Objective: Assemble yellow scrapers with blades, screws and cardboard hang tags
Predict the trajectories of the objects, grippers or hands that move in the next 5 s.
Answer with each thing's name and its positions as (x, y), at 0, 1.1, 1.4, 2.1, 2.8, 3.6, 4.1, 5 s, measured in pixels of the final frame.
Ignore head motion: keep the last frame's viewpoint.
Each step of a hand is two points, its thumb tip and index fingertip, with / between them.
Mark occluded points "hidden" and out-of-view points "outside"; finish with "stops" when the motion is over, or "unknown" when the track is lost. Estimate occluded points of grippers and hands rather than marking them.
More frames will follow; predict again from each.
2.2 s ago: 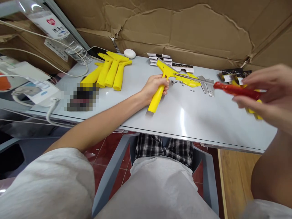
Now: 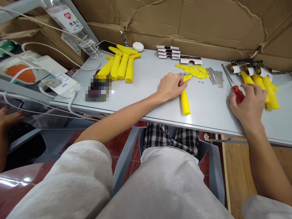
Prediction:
left hand: (183, 83)/(179, 88) (171, 100)/(172, 90) (171, 99)/(169, 87) (170, 99)/(169, 88) (170, 99)/(169, 88) (170, 99)/(169, 88) (169, 85)/(170, 84) (175, 73)/(179, 74)
right hand: (232, 96)/(239, 86) (199, 103)/(203, 91) (199, 103)/(203, 91) (199, 103)/(203, 91) (199, 103)/(203, 91) (199, 103)/(202, 91) (201, 96)/(201, 90) (196, 78)/(191, 78)

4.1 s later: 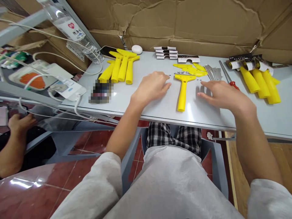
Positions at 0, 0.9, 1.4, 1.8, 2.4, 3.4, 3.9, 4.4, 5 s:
left hand: (168, 84)/(169, 83) (174, 72)/(178, 73) (176, 74)/(180, 73) (175, 76)/(178, 78) (176, 78)/(178, 79) (180, 55)/(184, 56) (180, 69)/(180, 70) (183, 77)/(183, 77) (185, 77)/(185, 78)
right hand: (200, 93)/(200, 88) (195, 76)/(189, 76) (190, 80)/(186, 77) (189, 80)/(186, 79) (187, 80)/(188, 76) (181, 72)/(185, 74) (190, 79)/(192, 76) (193, 73)/(192, 75) (187, 79)/(190, 75)

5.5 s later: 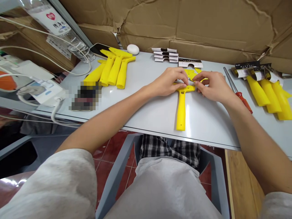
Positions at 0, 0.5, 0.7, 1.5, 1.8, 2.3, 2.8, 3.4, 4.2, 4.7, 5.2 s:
thin metal scraper blade: (190, 83) (190, 83) (186, 83) (182, 84) (182, 84) (182, 83) (182, 84) (184, 84) hidden hidden hidden
left hand: (188, 87)/(187, 87) (188, 88)/(190, 88) (186, 87)/(187, 83) (181, 93)/(183, 86) (180, 92)/(183, 86) (178, 91)/(182, 85) (176, 91)/(183, 86) (179, 92)/(182, 86) (164, 65)/(164, 68) (163, 102)/(162, 92) (173, 98)/(166, 90)
right hand: (192, 82)/(191, 82) (193, 82)/(190, 83) (196, 83)/(189, 83) (196, 85)/(186, 85) (197, 85)/(186, 84) (198, 85)/(187, 85) (199, 85)/(187, 86) (199, 82)/(191, 80) (215, 77)/(209, 76) (198, 110)/(199, 97) (197, 110)/(199, 97)

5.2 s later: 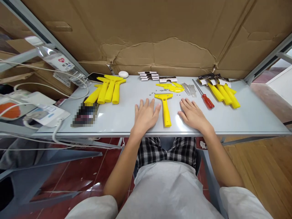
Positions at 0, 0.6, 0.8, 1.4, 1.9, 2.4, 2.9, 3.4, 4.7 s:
yellow plastic scraper: (166, 108) (164, 108) (163, 108) (156, 105) (150, 101) (150, 102) (160, 103) stops
left hand: (157, 105)/(152, 101) (167, 103)/(169, 96) (166, 104)/(168, 99) (161, 101)/(164, 91) (152, 96)/(155, 87) (152, 97)/(155, 89) (166, 97)/(167, 90) stops
right hand: (178, 112)/(179, 102) (177, 112)/(178, 102) (178, 112)/(178, 102) (179, 110)/(177, 105) (169, 88)/(166, 90) (168, 86)/(166, 88) (167, 85)/(164, 86) (163, 88)/(164, 90) (167, 80)/(170, 82)

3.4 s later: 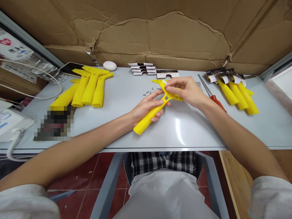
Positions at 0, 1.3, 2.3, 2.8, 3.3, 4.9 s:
red-handled screwdriver: (212, 96) hidden (214, 86) (197, 79) (207, 94) hidden
thin metal scraper blade: (169, 86) (171, 88) (166, 86) (164, 86) (164, 85) (162, 84)
left hand: (167, 100)/(167, 91) (167, 101)/(166, 90) (164, 98)/(161, 89) (162, 97)/(159, 89) stops
right hand: (162, 89)/(163, 89) (168, 77)/(172, 79) (209, 82)/(209, 72) (208, 86)/(219, 68) (211, 53)/(226, 58) unknown

